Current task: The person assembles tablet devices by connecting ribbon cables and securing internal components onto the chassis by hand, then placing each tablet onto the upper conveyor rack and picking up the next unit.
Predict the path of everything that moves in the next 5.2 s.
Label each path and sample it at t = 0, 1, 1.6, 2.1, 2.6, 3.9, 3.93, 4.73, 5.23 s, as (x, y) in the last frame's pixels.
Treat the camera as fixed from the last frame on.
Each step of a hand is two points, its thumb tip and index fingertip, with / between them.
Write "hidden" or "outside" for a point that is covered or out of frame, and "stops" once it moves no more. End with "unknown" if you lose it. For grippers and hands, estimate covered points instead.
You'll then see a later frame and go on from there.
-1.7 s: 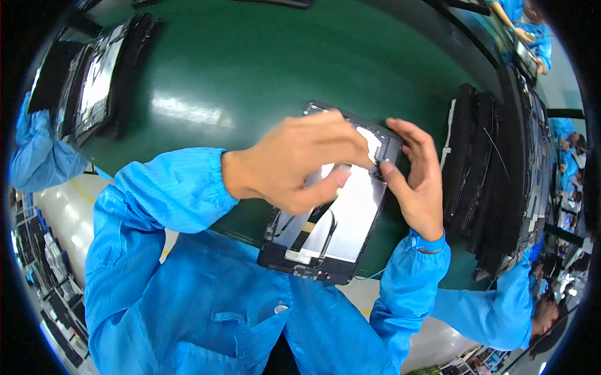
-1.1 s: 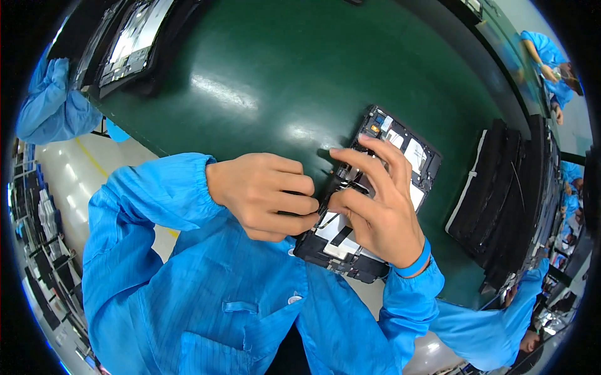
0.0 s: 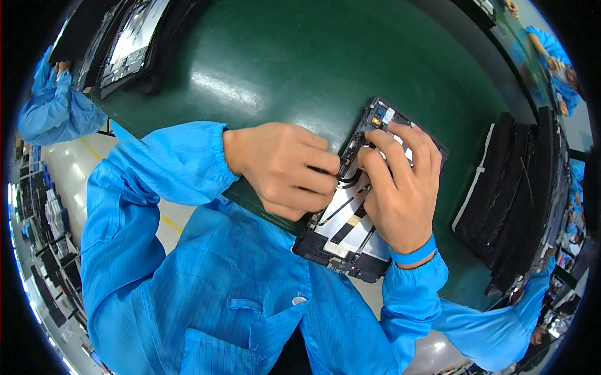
left hand: (311, 201)/(318, 191) (324, 182)/(336, 170) (316, 187)/(329, 174) (339, 156)/(348, 145) (343, 149)/(353, 138) (358, 145)/(369, 131) (358, 146)/(369, 131) (359, 137)/(368, 130) outside
right hand: (368, 168)/(367, 154) (376, 155)/(378, 140) (380, 150)/(380, 136) (388, 138)/(392, 128) (386, 131)/(399, 126) (378, 156)/(385, 147) (379, 155)/(387, 148) (381, 152)/(389, 143) (389, 152)/(392, 150)

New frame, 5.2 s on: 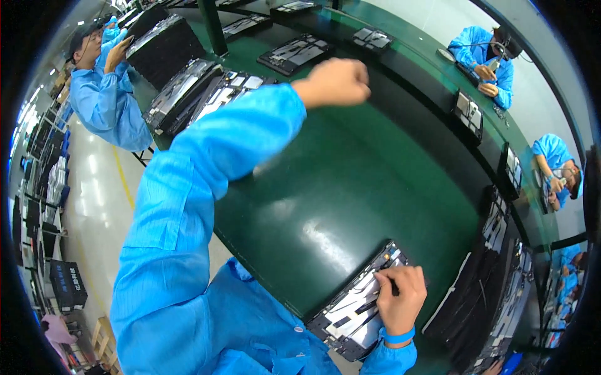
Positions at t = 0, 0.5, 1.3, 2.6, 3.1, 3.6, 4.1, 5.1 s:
open tablet chassis with ribbon cables: (296, 53) (263, 50) (254, 51) (224, 101) stops
left hand: (356, 89)/(356, 84) (243, 56)/(235, 55) (213, 40)/(224, 40) (358, 273)/(371, 271) (341, 267)/(360, 267) (344, 273)/(365, 273) (345, 274)/(366, 270) (343, 265)/(361, 265)
right hand: (382, 275)/(384, 275) (371, 288)/(372, 280) (380, 278)/(386, 275) (406, 287)/(411, 286) (428, 298)/(425, 302) (430, 272)/(427, 274) (430, 265)/(428, 267) (409, 287)/(411, 291)

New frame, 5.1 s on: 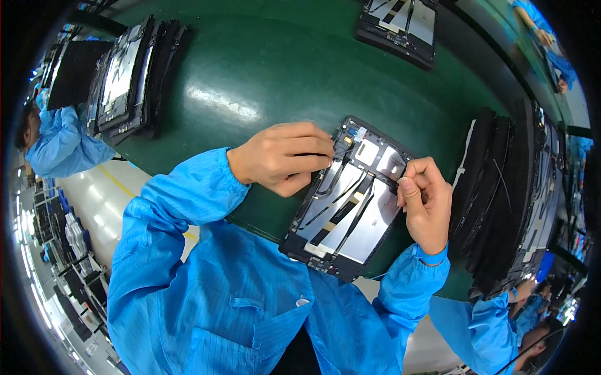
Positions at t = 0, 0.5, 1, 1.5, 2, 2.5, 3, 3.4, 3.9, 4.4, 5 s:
open tablet chassis with ribbon cables: (347, 199) (348, 199) (349, 199) (349, 198) (348, 198) (350, 199) (349, 196) (351, 192) (356, 196) stops
left hand: (306, 166)/(326, 159) (307, 162)/(325, 157) (301, 163)/(321, 157) (300, 159)/(321, 157) (299, 161)/(320, 156) (294, 172)/(326, 162) (297, 169)/(321, 161) (302, 178)/(323, 166) (351, 204)/(384, 191) (360, 206)/(389, 197) (363, 206)/(388, 196)
right hand: (400, 175)/(405, 180) (397, 181)/(401, 186) (399, 180)/(402, 184) (401, 180)/(403, 184) (399, 182)/(402, 185) (401, 182)/(405, 187) (403, 183)/(408, 192) (411, 185)/(415, 193) (415, 188)/(416, 191) (414, 185)/(414, 188) (411, 186)/(412, 188)

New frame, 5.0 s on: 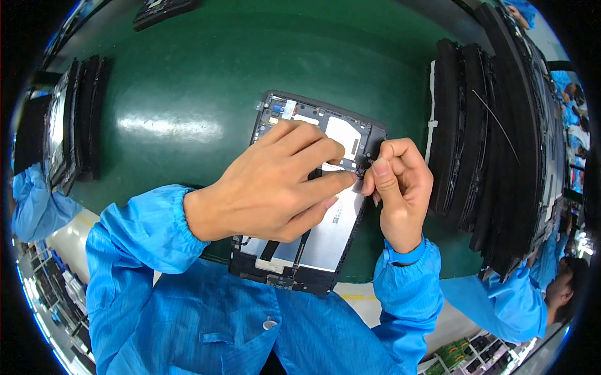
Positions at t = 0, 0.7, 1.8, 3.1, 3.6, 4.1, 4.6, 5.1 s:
open tablet chassis with ribbon cables: (308, 190) (301, 194) (294, 189) (223, 223) (232, 218) (235, 219) (236, 209) (243, 207)
left hand: (317, 201)/(346, 180) (317, 195)/(352, 179) (323, 193)/(348, 178) (232, 179)/(254, 168) (242, 193)/(255, 181) (249, 173)/(259, 160) (241, 157)/(266, 145) (264, 202)/(279, 157)
right hand: (373, 159)/(376, 163) (353, 139)/(359, 131) (369, 177)/(376, 133) (299, 149)/(296, 130) (299, 137)/(297, 128) (299, 141)/(300, 130) (303, 140)/(316, 132) (309, 142)/(317, 114)

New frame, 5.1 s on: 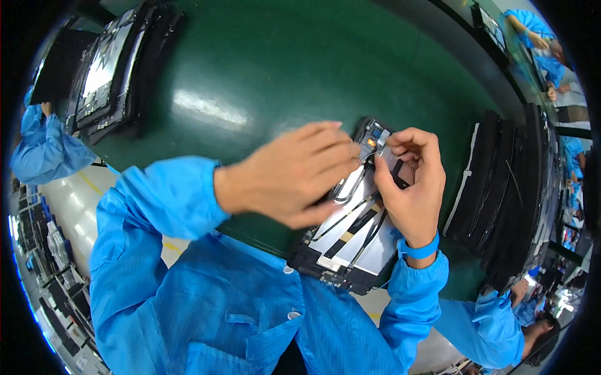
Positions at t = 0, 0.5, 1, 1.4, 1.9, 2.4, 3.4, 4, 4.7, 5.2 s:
open tablet chassis with ribbon cables: (355, 206) (414, 100) outside stops
open tablet chassis with ribbon cables: outside outside outside outside outside (322, 176) (334, 204) stops
left hand: (331, 205)/(357, 170) (358, 180)/(392, 152) outside outside/(151, 10) outside (293, 223)/(296, 198) (307, 165)/(295, 148) (307, 165)/(296, 148) (309, 167)/(298, 149) (313, 169)/(303, 151)
right hand: (380, 164)/(393, 144) (464, 177)/(484, 154) (418, 160)/(430, 136) (418, 156)/(430, 133) (360, 89)/(369, 64) (421, 134)/(422, 94) (381, 144)/(381, 142) (376, 132)/(378, 132) (376, 143)/(380, 141) (388, 165)/(392, 162)

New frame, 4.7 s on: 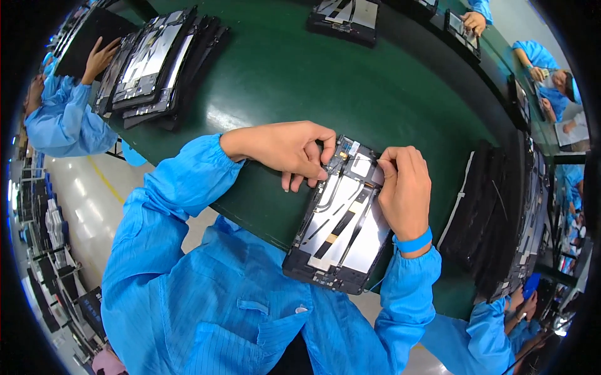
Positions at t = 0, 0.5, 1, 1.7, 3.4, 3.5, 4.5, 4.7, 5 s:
open tablet chassis with ribbon cables: (342, 215) (344, 215) (346, 213) (353, 210) (359, 217) stops
left hand: (326, 178)/(318, 163) (329, 180)/(322, 164) (324, 180)/(333, 173) (318, 201)/(336, 176) (331, 208)/(347, 208) (331, 211)/(344, 209) (365, 217)/(386, 205) stops
right hand: (383, 164)/(387, 162) (392, 183)/(395, 181) (386, 205)/(395, 197) (376, 218)/(386, 198) (397, 209)/(408, 200) (398, 210)/(408, 202) (397, 212)/(406, 206) (400, 205)/(411, 203) (396, 181)/(409, 185)

